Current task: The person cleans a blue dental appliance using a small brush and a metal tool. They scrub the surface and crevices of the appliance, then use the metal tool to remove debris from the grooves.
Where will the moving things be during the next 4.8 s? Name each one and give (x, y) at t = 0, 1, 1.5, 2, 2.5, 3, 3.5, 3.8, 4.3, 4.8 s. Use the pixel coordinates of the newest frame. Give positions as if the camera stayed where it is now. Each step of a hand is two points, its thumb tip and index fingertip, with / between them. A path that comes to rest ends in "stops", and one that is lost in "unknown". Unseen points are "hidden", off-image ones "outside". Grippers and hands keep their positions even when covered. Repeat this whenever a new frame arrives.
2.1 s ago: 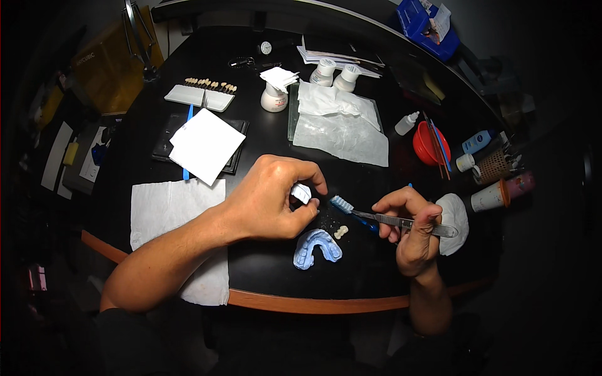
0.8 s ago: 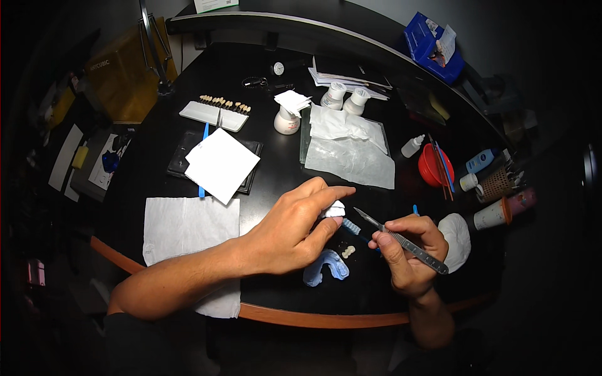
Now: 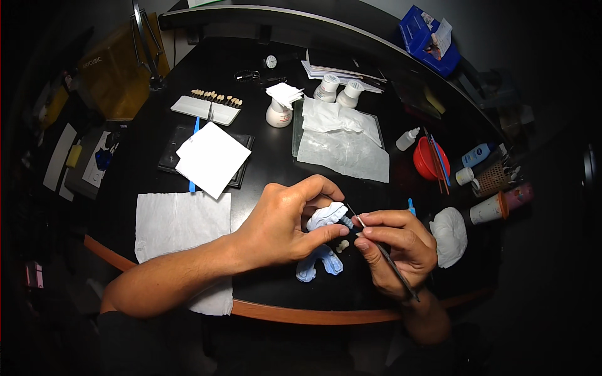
metal scalpel: (384, 254) (382, 267) (380, 271) stops
right hand: (352, 241)/(362, 230) (352, 242)/(362, 243) (348, 246)/(358, 246) stops

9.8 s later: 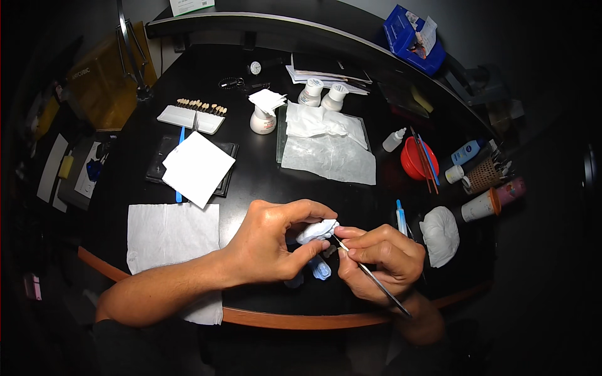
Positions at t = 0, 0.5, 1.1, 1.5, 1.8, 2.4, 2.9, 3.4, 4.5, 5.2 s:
left hand: (324, 246)/(329, 218) (328, 244)/(333, 210) (323, 255)/(338, 214) (321, 254)/(338, 214) (322, 254)/(339, 214) (322, 253)/(340, 212) (323, 253)/(339, 213) (321, 252)/(339, 212) (331, 253)/(332, 203) (330, 253)/(335, 203)

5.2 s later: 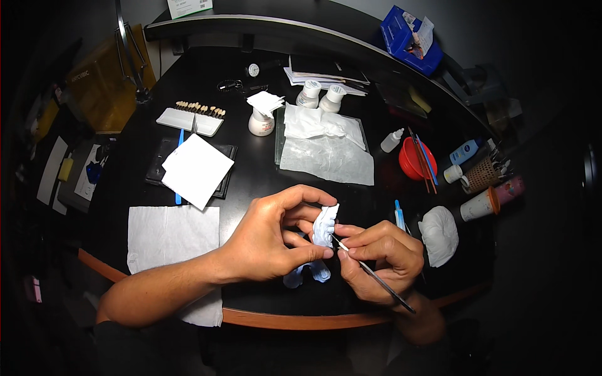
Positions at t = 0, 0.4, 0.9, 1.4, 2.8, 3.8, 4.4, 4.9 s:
pale blue half-arch dental model: (325, 225) (327, 227) (335, 232) (339, 231) (336, 234) stops
metal scalpel: (373, 274) (376, 274) (374, 276) (386, 268) (380, 269) stops
left hand: (329, 253)/(334, 203) (325, 255)/(335, 208) (327, 258)/(346, 208) (329, 247)/(350, 212) (329, 263)/(345, 215) stops
right hand: (340, 251)/(350, 251) (344, 254)/(354, 254) (346, 254)/(355, 255) (360, 243)/(369, 244) (352, 242)/(359, 242) (348, 245)/(356, 243) stops

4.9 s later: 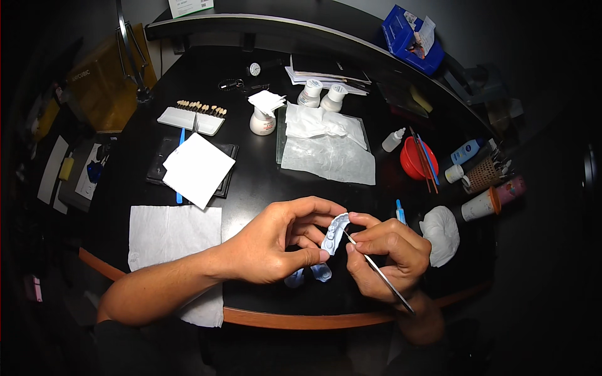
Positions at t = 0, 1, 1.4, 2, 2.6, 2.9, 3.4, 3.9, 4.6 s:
pale blue half-arch dental model: (335, 233) (331, 219) stops
left hand: (328, 260)/(345, 214) (325, 244)/(330, 194) (324, 245)/(327, 196) stops
right hand: (351, 244)/(357, 247) (345, 254)/(356, 253) stops

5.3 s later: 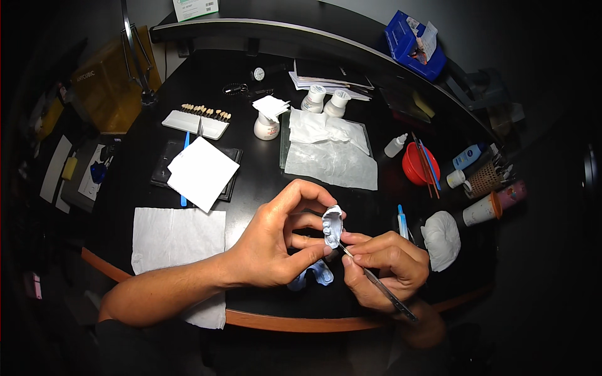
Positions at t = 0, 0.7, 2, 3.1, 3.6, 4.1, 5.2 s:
left hand: (327, 250)/(331, 202) (324, 249)/(336, 199) (327, 249)/(338, 203) (322, 253)/(351, 218) (320, 253)/(351, 216) stops

